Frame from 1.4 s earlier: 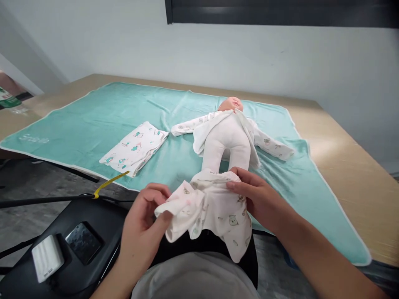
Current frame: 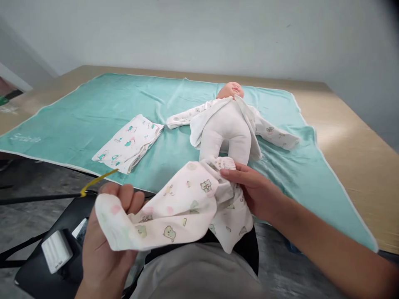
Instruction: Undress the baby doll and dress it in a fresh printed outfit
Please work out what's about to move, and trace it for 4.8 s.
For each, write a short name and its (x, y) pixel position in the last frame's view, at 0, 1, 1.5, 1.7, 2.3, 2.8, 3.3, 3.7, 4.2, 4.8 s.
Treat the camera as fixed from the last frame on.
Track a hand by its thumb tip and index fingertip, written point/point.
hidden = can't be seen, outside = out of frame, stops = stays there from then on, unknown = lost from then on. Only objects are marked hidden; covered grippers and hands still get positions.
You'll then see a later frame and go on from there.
white printed baby pants: (190, 206) (194, 211) (205, 204) (214, 198) (207, 191) (212, 190) (218, 191) (209, 192) (207, 193) (202, 193)
left hand: (126, 194)/(110, 211) (137, 216)/(137, 217) (168, 209)/(161, 208) (178, 204)/(188, 190) (185, 193)/(187, 181) (196, 200)/(195, 180) (180, 190)/(199, 180) (168, 190)/(164, 180) (183, 198)/(183, 199) (193, 196)/(190, 188)
right hand: (221, 172)/(207, 166) (210, 206)/(202, 174) (215, 170)/(209, 166) (218, 169)/(208, 164) (201, 198)/(202, 178) (212, 179)/(205, 165) (215, 183)/(208, 168) (217, 168)/(211, 159) (212, 168)/(201, 169) (194, 219)/(203, 194)

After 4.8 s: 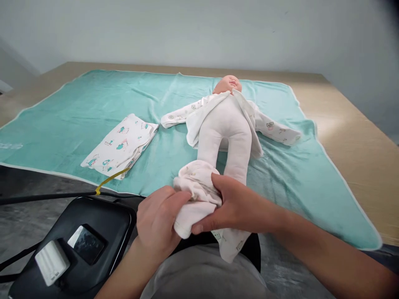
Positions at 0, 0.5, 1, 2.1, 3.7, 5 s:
white printed baby pants: (203, 199) (208, 201) (208, 198) (210, 216) (205, 233) (218, 183)
left hand: (193, 204)/(189, 195) (182, 209)/(192, 190) (182, 201)/(190, 180) (200, 224)/(231, 201) (192, 227)/(195, 213) (204, 165)/(200, 153)
right hand: (195, 232)/(204, 200) (204, 194)/(198, 176) (208, 180)/(200, 168) (215, 229)/(210, 230) (219, 249)/(201, 224) (248, 175)/(250, 165)

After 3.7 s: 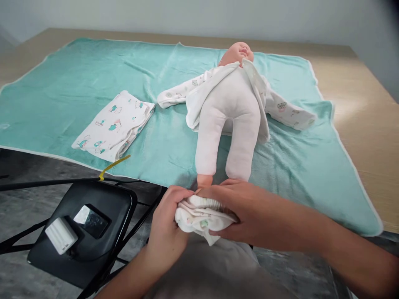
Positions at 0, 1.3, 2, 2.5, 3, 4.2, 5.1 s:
white printed baby pants: (203, 218) (220, 167) (227, 150) (225, 157) (231, 149) (219, 154) (219, 146)
baby doll in white top: (231, 100) (239, 87) (242, 78) (239, 89) (239, 88) (237, 91) (236, 90)
left hand: (190, 211)/(194, 198) (204, 147)/(201, 134) unknown
right hand: (217, 234)/(199, 209) (254, 160)/(257, 149) (273, 148)/(277, 129) (267, 150)/(260, 133) (268, 142)/(268, 116) (258, 141)/(252, 131) (258, 138)/(250, 138)

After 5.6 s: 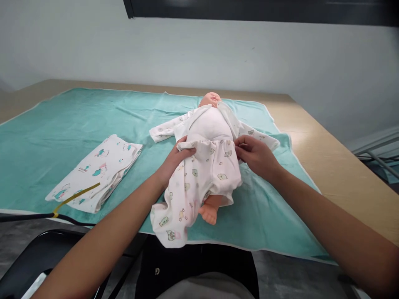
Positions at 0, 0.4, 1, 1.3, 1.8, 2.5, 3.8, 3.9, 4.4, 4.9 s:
white printed baby pants: (199, 179) (200, 170) (202, 179) (202, 175) (201, 175) (201, 182) (203, 168) (203, 169) (206, 168) (200, 158)
right hand: (232, 148)/(234, 150) (233, 129)/(235, 130) (234, 148)/(230, 144) (233, 152)/(230, 145) (234, 152)/(236, 151) (228, 141)/(232, 145) (230, 129)/(232, 133) (231, 131)/(232, 135) (233, 135)/(235, 137) (228, 130)/(232, 133)

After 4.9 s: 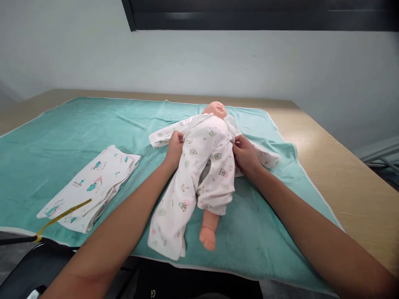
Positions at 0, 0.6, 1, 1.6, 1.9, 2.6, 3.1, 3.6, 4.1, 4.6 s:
left hand: (193, 141)/(185, 140) (192, 139)/(188, 139) (190, 129)/(185, 134) (194, 133)/(194, 133) (193, 133)/(189, 134) (194, 126)/(193, 128) (187, 140)/(188, 137) (184, 130)/(184, 137) (188, 145)/(191, 142) (193, 130)/(196, 129)
right hand: (228, 142)/(233, 144) (229, 142)/(228, 142) (232, 135)/(232, 137) (232, 130)/(228, 129) (217, 129)/(222, 130) (223, 125)/(228, 127) (228, 129)/(228, 131) (240, 126)/(238, 134) (229, 140)/(232, 147) (229, 156)/(229, 156)

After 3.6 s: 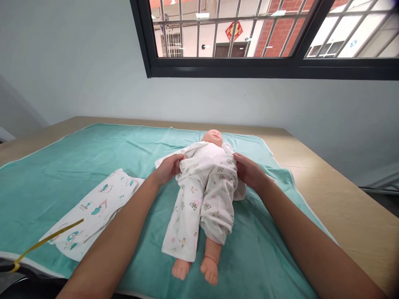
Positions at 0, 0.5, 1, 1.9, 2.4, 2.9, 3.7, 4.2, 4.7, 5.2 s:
white printed baby pants: (203, 198) (202, 200) (200, 199) (203, 194) (204, 200) (203, 202) (209, 197) (219, 192) (213, 196) (214, 195)
baby doll in white top: (208, 167) (209, 168) (209, 167) (209, 165) (210, 167) (210, 168) (212, 164) (216, 160) stops
left hand: (186, 157)/(185, 163) (189, 171)/(192, 167) (194, 156)/(196, 155) unknown
right hand: (234, 155)/(233, 161) (225, 167)/(229, 173) (226, 182)/(227, 182) (226, 154)/(234, 163) (231, 170)/(230, 172) (234, 189)/(227, 187) (231, 182)/(225, 178) (228, 165)/(223, 162) (221, 168)/(219, 163) (224, 170)/(229, 157)

